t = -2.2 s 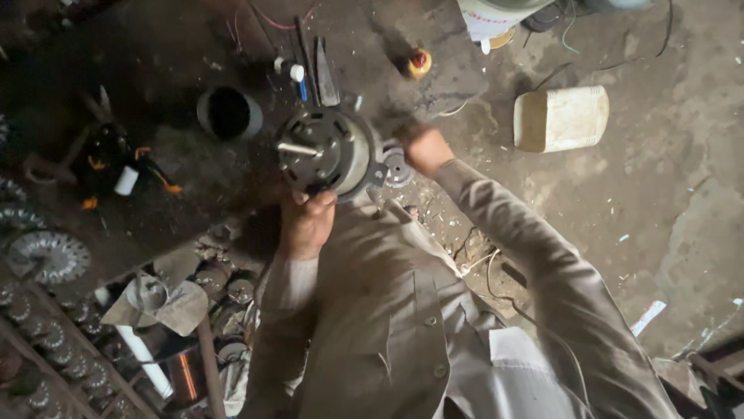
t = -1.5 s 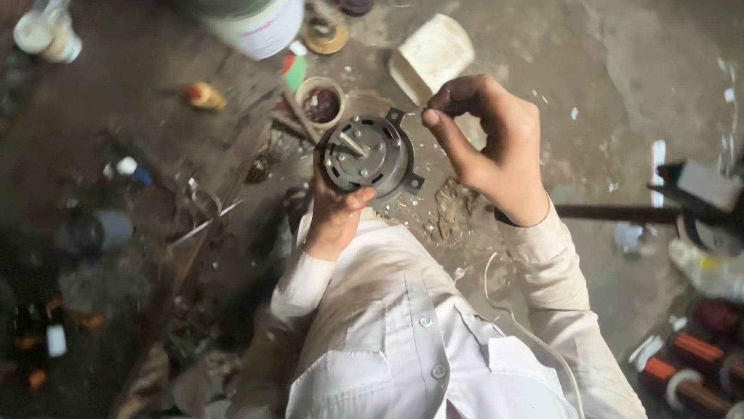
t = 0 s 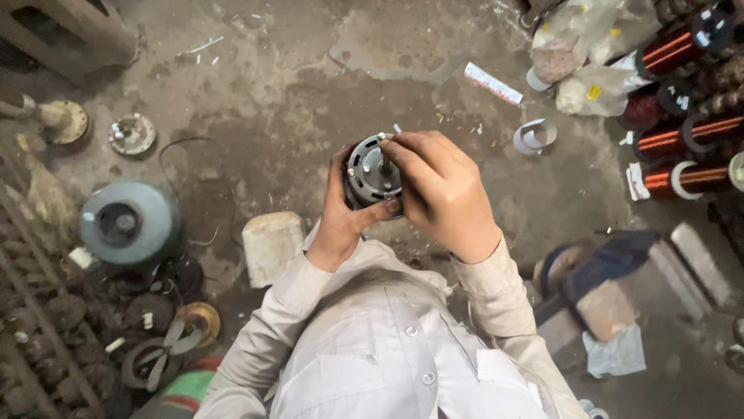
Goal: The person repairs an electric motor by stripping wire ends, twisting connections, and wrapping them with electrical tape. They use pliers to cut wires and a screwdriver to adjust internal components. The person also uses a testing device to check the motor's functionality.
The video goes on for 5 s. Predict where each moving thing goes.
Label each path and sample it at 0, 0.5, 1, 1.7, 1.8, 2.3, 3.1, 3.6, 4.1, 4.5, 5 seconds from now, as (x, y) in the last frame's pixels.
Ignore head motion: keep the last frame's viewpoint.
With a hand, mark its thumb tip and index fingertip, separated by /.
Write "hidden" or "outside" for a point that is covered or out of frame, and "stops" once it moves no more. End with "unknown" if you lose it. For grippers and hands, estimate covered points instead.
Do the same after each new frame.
grey electric motor: (378, 172) outside outside outside outside outside outside outside outside outside outside
left hand: (394, 208)/(365, 144) (417, 12)/outside outside outside outside outside outside outside outside outside outside
right hand: (410, 172)/(392, 142) outside outside outside outside outside outside outside outside outside outside

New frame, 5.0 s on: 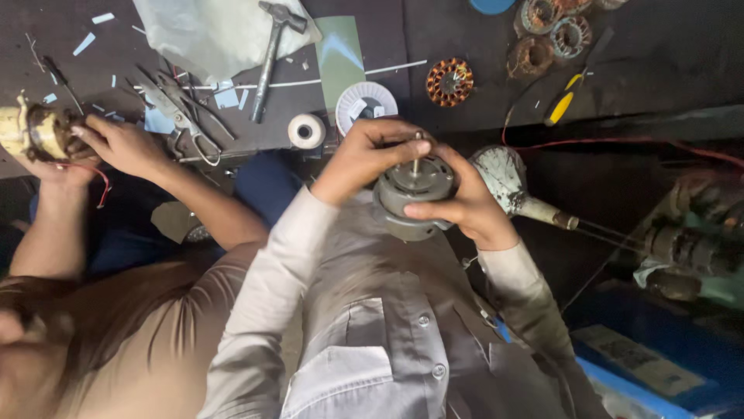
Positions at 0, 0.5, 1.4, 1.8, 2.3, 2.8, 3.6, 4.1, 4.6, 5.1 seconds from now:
grey electric motor: (414, 196) (433, 128) (366, 45) (355, 37) (363, 18) stops
black two-wire test lead: hidden hidden hidden hidden hidden hidden (532, 57) outside (610, 18) (581, 41)
left hand: (422, 147)/(429, 138) (360, 27)/(360, 29) (376, 76)/(339, 44) (358, 68)/(325, 46) (382, 81)/(387, 83) (452, 138)/(445, 145) outside outside (554, 28)/(536, 61) outside
right hand: (412, 214)/(414, 148) (422, 152)/(428, 92) (377, 26)/(387, 19) (465, 100)/(464, 98) (544, 126)/(543, 127) (544, 81)/(539, 89) (573, 80)/(544, 81) (641, 92)/(595, 89) (661, 66)/(641, 62) (516, 118)/(510, 111)

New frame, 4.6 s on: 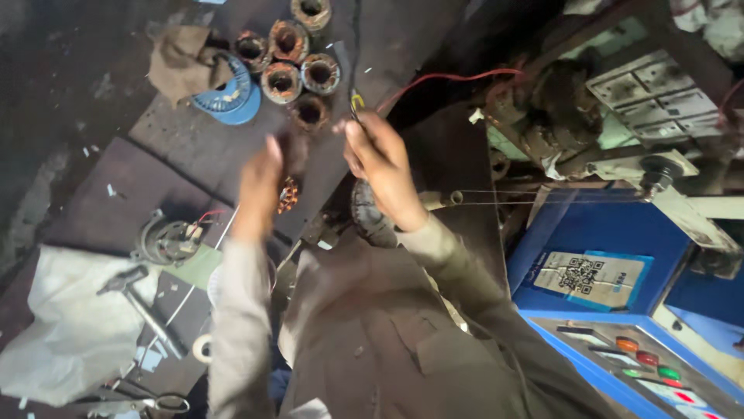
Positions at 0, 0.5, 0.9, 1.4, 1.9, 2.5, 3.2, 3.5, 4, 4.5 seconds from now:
black two-wire test lead: (280, 132) (287, 151) (286, 141) (259, 148) (229, 141) (238, 136) (271, 138) (269, 128) (255, 157) (223, 211)
white electrical plug: hidden hidden hidden hidden hidden (608, 128) (656, 82) stops
left hand: (273, 139)/(299, 148) (269, 21)/(277, 23) (215, 36)/(229, 52) (206, 80)/(224, 94) (186, 75)/(209, 77) (200, 57)/(199, 57) (235, 75)/(236, 86) (244, 76)/(244, 77) (248, 160)/(248, 150) (185, 214)/(187, 212)
right hand: (348, 126)/(336, 130) (317, 219)/(311, 213) (350, 204)/(339, 206) (531, 101)/(530, 96) (502, 109)/(506, 121) (584, 122)/(613, 134) (626, 90)/(666, 99) (618, 96)/(669, 94) (263, 150)/(265, 138) (224, 175)/(219, 167)

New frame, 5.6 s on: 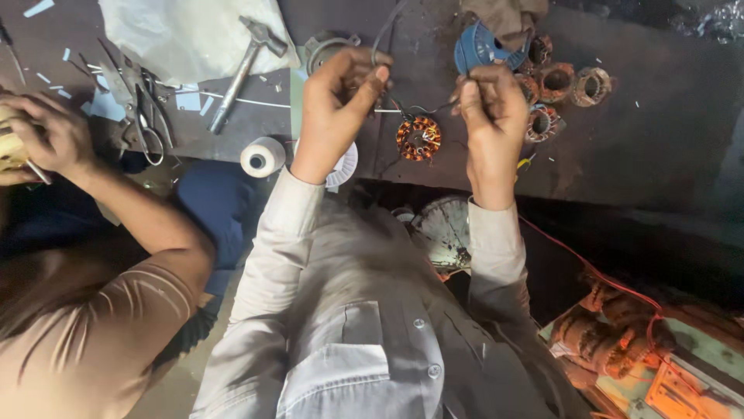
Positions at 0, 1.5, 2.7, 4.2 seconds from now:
black two-wire test lead: (413, 113) (378, 167) (391, 144) (431, 149)
left hand: (384, 72)/(384, 64) (354, 129)/(358, 139) (382, 154)/(384, 148) (420, 166)/(422, 143)
right hand: (466, 84)/(468, 80) (396, 159)/(397, 157) (399, 153)/(402, 150) (444, 151)/(448, 149)

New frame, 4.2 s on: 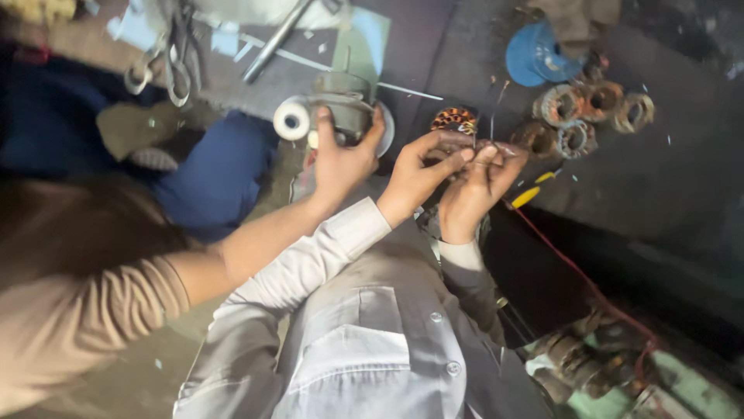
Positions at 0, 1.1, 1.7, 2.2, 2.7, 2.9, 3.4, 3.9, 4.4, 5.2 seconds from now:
black two-wire test lead: (479, 144) (396, 231) (364, 240) (364, 241) (363, 244) (364, 244) (365, 243) (367, 228) stops
left hand: (467, 161)/(472, 137) (376, 221)/(380, 217) (347, 223)/(348, 225) (342, 216)/(342, 220) (340, 218)/(339, 225) (342, 218)/(341, 224) (346, 215)/(345, 220) stops
right hand: (491, 149)/(494, 148) (424, 214)/(429, 212) (375, 221)/(376, 219) (368, 216)/(370, 215) (365, 214)/(367, 214) (365, 214)/(368, 213) (366, 213)/(369, 213) (377, 198)/(379, 198) stops

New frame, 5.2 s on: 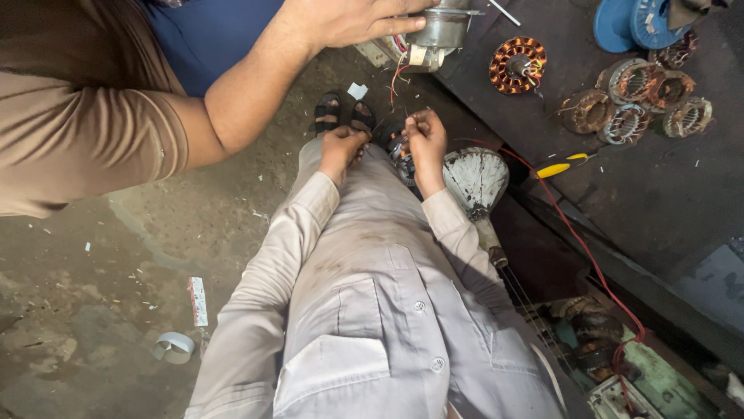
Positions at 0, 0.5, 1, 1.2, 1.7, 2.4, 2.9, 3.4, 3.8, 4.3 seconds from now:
black two-wire test lead: (386, 149) (383, 148) (384, 149) (386, 149) (378, 167) (476, 168) (467, 225) (484, 222) (475, 195) (499, 191)
left hand: (369, 131)/(367, 135) (364, 126)/(360, 131) (363, 128)/(359, 133) (370, 130)/(367, 135) (363, 140)/(360, 144) (454, 178)/(461, 165) (449, 227)/(459, 217) (461, 226)/(471, 217) (479, 207)/(486, 198) (485, 200)/(487, 191)
right hand: (407, 117)/(410, 118) (406, 117)/(409, 118) (407, 116)/(409, 117) (408, 120)/(412, 120) (404, 149)/(406, 148) (476, 178)/(481, 182) (470, 233)/(472, 239) (479, 233)/(484, 236) (572, 301)/(577, 299) (623, 369)/(608, 395)

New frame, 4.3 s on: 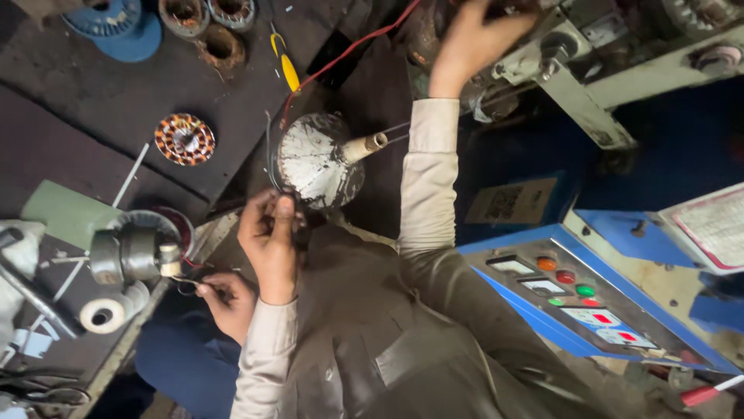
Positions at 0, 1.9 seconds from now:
left hand: (285, 202)/(279, 195) (244, 289)/(220, 292)

